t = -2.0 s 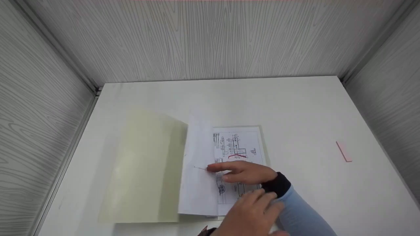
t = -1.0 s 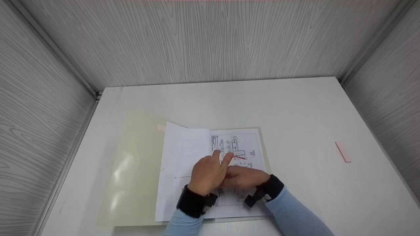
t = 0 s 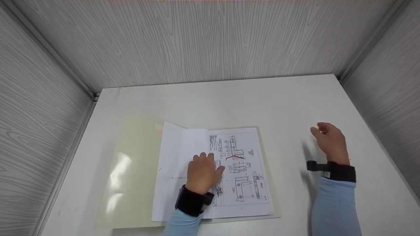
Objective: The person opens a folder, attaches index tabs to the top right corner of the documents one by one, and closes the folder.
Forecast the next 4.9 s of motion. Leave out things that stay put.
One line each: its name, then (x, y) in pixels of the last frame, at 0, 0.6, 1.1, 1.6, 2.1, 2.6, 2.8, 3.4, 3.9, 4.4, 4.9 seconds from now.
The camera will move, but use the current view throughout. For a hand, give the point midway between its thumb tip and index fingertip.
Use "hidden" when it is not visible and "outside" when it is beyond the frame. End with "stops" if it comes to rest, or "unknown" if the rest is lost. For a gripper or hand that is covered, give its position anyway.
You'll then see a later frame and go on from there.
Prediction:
pink index tab pad: hidden hidden (319, 142) (281, 134) (246, 160) (236, 161) (236, 162) (237, 162) (244, 163) (247, 163) (249, 163)
left hand: (216, 159) (232, 159) (253, 172) (257, 174) (239, 161) (232, 158) (233, 158) (235, 160) (236, 161) stops
right hand: (311, 123) (329, 139) (316, 140) (278, 130) (234, 153) (237, 152) (236, 154) (239, 153) (237, 156) stops

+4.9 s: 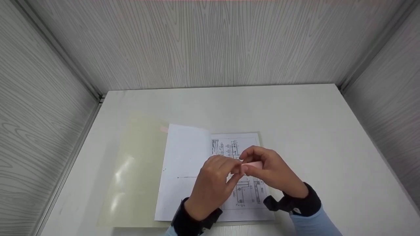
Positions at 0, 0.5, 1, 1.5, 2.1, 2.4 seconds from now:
pink index tab pad: (251, 166) (250, 165) (252, 165) (255, 162) (306, 139) hidden
right hand: (238, 161) (238, 162) (239, 161) (240, 157) (306, 134) unknown

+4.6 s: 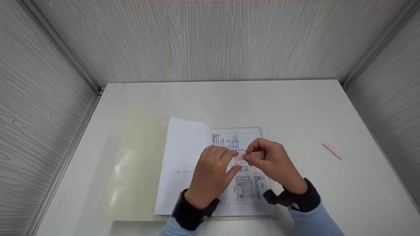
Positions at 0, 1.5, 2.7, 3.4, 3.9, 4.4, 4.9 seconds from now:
pink index tab: (247, 157) hidden hidden (251, 136) stops
left hand: (236, 156) (259, 195) stops
right hand: (243, 153) (248, 131) (249, 131) stops

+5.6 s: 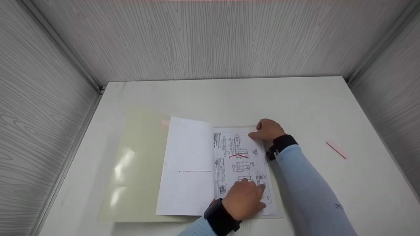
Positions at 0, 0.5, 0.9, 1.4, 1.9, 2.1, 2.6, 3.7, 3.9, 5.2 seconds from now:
pink index tab: (253, 134) (253, 134) (253, 134) (254, 134) (254, 134) (257, 134) (257, 134) (257, 130) (258, 122) (165, 122)
drawing sheet with bent red mark: (241, 168) (241, 168) (241, 168) (241, 168) (241, 168) (241, 168) (241, 168) (242, 163) (243, 161) (188, 165)
left hand: (261, 195) (261, 195) (261, 195) (261, 196) (261, 195) (260, 191) (250, 178) (249, 176) (248, 173) (234, 161)
right hand: (252, 130) (255, 129) (255, 128) (254, 129) (256, 128) (259, 128) (247, 153) (249, 147) (256, 141) (218, 168)

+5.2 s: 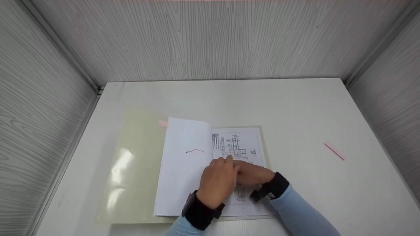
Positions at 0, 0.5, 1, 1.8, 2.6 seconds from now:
pink index tab pad: (335, 151) (335, 151) (332, 148) (322, 139) hidden
right hand: (216, 169) (260, 138) (342, 142) (318, 139) unknown

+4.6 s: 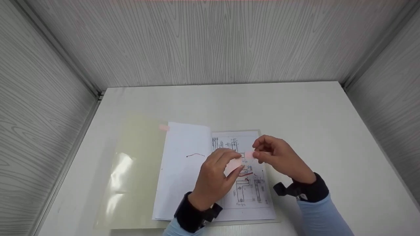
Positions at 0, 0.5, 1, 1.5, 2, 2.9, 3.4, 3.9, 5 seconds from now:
pink index tab pad: (252, 155) (307, 138) (321, 146) (322, 148) stops
pink index tab: (233, 166) (225, 159) (227, 160) (228, 162) (232, 161) (240, 160) (246, 163) (260, 139) hidden
left hand: (239, 157) (229, 151) (231, 152) (232, 155) (232, 162) (232, 156) (234, 160) (246, 177) (254, 197)
right hand: (251, 148) (304, 134) (320, 143) (293, 126) (227, 160) (246, 154) (237, 159) (250, 136) (246, 134)

